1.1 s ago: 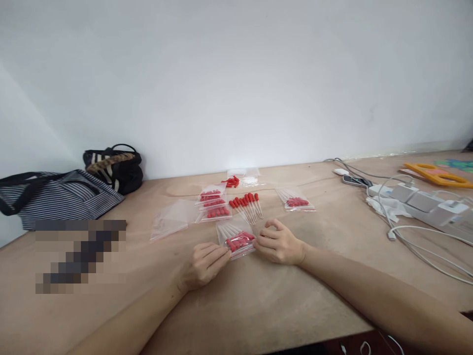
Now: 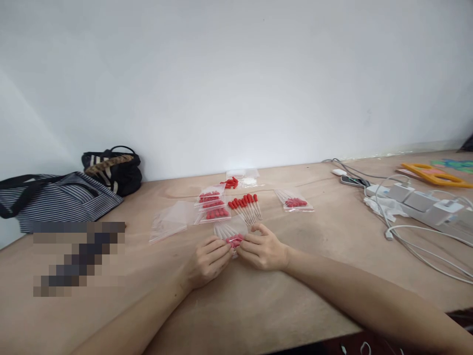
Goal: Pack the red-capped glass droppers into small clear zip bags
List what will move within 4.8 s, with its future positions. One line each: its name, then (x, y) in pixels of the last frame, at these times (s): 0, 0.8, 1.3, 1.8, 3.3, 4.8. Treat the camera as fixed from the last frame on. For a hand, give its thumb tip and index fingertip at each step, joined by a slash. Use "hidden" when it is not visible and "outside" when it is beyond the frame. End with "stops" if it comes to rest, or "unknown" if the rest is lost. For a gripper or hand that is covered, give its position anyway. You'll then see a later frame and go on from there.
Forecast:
clear zip bag of red-capped droppers: (231, 237) (234, 239) (283, 191) stops
clear zip bag: (170, 223) (170, 223) (170, 223) (178, 217) (222, 249) (224, 249)
left hand: (231, 254)/(235, 257) (226, 267)/(231, 259) (215, 237)/(216, 240) (174, 232)/(172, 223) (246, 266)/(240, 228) (247, 268)/(241, 227)
right hand: (241, 250)/(242, 253) (251, 246)/(242, 247) (295, 194)/(293, 194) (301, 199)/(291, 197) (255, 259)/(248, 251) (256, 275)/(244, 253)

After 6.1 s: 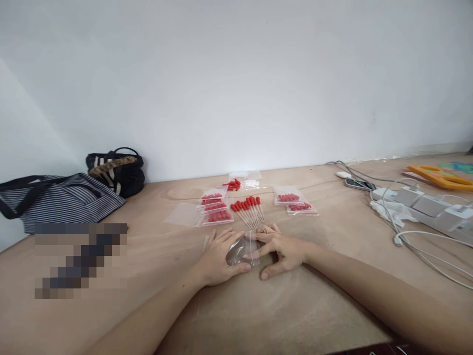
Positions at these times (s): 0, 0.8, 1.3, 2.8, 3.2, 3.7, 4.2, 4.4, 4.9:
clear zip bag: (232, 249) (233, 248) (234, 249) (240, 250) stops
red-capped glass dropper: (260, 208) (260, 207) (273, 211) (242, 251) stops
red-capped glass dropper: (256, 209) (256, 209) (256, 209) (256, 209) (256, 207) (258, 205) (283, 221) (277, 230) (253, 249)
right hand: (265, 284)/(245, 262) (258, 201)/(257, 202) (273, 191)/(273, 190) (257, 252)/(255, 254) (251, 201)/(252, 200) (252, 194)/(254, 193) (290, 205)/(289, 206) (285, 211)/(286, 212) (263, 247)/(265, 245)

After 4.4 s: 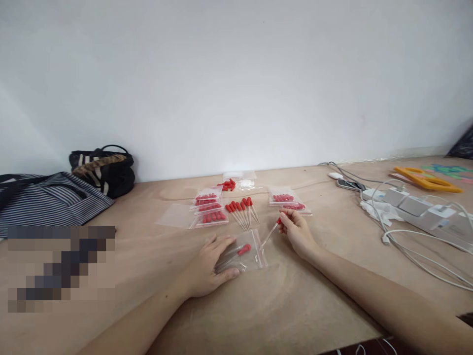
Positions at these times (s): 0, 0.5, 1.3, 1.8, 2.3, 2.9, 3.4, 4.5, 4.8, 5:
red-capped glass dropper: (272, 231) (248, 251) (241, 260) (241, 260) hidden hidden hidden hidden hidden hidden
red-capped glass dropper: (251, 209) (251, 209) (251, 207) (253, 205) (276, 225) (259, 246) (243, 258) hidden hidden hidden
red-capped glass dropper: (247, 210) (247, 210) (247, 210) (247, 210) (247, 210) (247, 210) (247, 210) (252, 206) (276, 222) (277, 223)
right hand: (280, 212)/(281, 213) (258, 249)/(260, 246) (247, 201)/(249, 200) (252, 195)/(251, 194) (283, 209)/(283, 212) (269, 234)/(273, 233) (254, 260)/(253, 260) (250, 196)/(250, 196) (280, 203)/(279, 206) (284, 208)/(284, 212)

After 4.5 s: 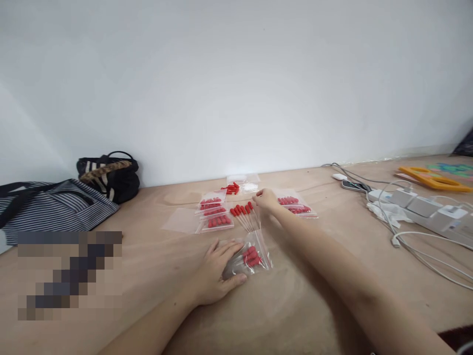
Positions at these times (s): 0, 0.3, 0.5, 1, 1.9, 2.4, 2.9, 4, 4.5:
clear zip bag: (245, 255) (246, 256) (247, 256) (247, 256) (255, 259) (251, 260) (255, 258) stops
red-capped glass dropper: (257, 209) (283, 225) (284, 226) (263, 235) (257, 253) stops
red-capped glass dropper: (252, 213) (252, 213) (252, 213) (252, 213) (252, 213) (252, 213) (252, 213) (254, 209) (275, 200)
right hand: (254, 198)/(255, 199) (286, 206)/(285, 208) (290, 210)/(290, 215) (270, 221)/(276, 223) (265, 246)/(276, 244) (262, 249)/(269, 247) (266, 250)/(276, 244) (254, 215)/(253, 212) (268, 212)/(265, 202)

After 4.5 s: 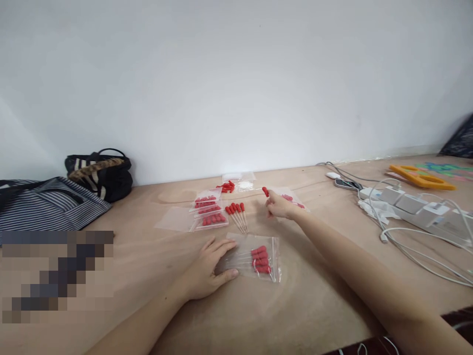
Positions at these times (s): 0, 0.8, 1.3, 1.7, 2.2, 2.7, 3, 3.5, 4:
clear zip bag: (249, 257) (250, 255) (249, 253) (247, 253) (246, 251) (244, 254) (244, 258) (237, 254) (235, 252)
red-capped glass dropper: (269, 198) (293, 225) (287, 228) (266, 238) (254, 241) (252, 245) (249, 249) hidden hidden
left hand: (235, 272)/(239, 246) (235, 270)/(238, 245) (235, 269)/(238, 244) (235, 269)/(237, 244) (235, 269)/(237, 243) (235, 269)/(236, 242) (235, 269)/(238, 243) (242, 282)/(247, 248) (238, 268)/(254, 261)
right hand: (263, 211)/(260, 200) (294, 215)/(294, 212) (286, 223)/(293, 225) (276, 235)/(271, 234) (265, 240)/(254, 228) (263, 248)/(252, 235) (264, 257)/(258, 248) (261, 259)/(263, 252) (259, 250)/(259, 249)

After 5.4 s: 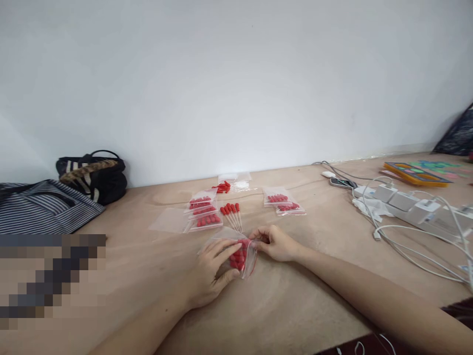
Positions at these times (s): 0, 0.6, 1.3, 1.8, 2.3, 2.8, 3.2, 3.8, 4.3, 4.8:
clear zip bag: (231, 252) (236, 255) (253, 240) (258, 214) (255, 216) (254, 216) stops
left hand: (235, 267)/(242, 245) (235, 263)/(237, 261) (231, 264)/(237, 258) (237, 262)/(242, 258) (255, 234)/(252, 232) (248, 227)/(250, 229) (248, 226)/(248, 231) (253, 225)/(249, 230) (248, 224)/(246, 227) (245, 221)/(240, 230)
right hand: (249, 246)/(248, 245) (248, 255)/(243, 237) (267, 228)/(266, 223) (269, 213)/(275, 212) (277, 228)/(269, 223) (272, 225)/(275, 228) (270, 225)/(269, 227) (258, 224)/(262, 227) (257, 223)/(261, 226) (268, 219)/(273, 224)

